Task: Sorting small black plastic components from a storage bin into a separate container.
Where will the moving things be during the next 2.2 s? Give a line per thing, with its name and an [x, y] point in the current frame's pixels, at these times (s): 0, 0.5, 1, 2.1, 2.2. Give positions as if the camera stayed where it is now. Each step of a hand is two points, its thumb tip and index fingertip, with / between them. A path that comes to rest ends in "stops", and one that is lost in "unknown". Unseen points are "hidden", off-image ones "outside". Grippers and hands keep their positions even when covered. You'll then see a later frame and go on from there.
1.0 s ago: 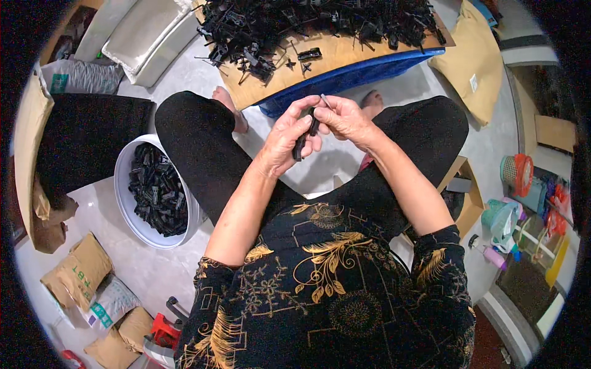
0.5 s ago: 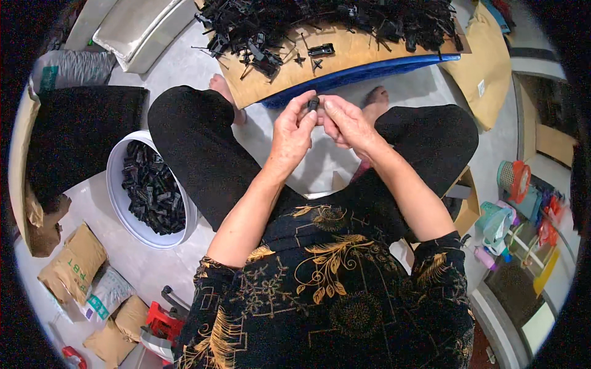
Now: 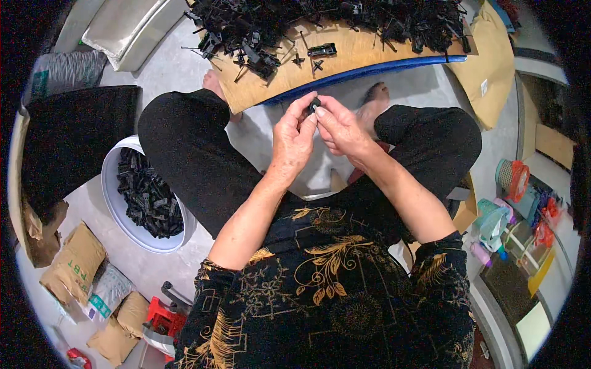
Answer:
black plastic component with thin stem: [322, 50] [322, 50] [322, 50] [327, 139] [326, 137]
left hand: [315, 116]/[314, 97] [301, 124]/[300, 100] [125, 204]/[107, 195] [315, 151]/[326, 127] [316, 150]/[323, 126]
right hand: [319, 109]/[309, 102] [322, 108]/[312, 102] [338, 47]/[335, 25] [335, 147]/[320, 130] [335, 144]/[323, 126]

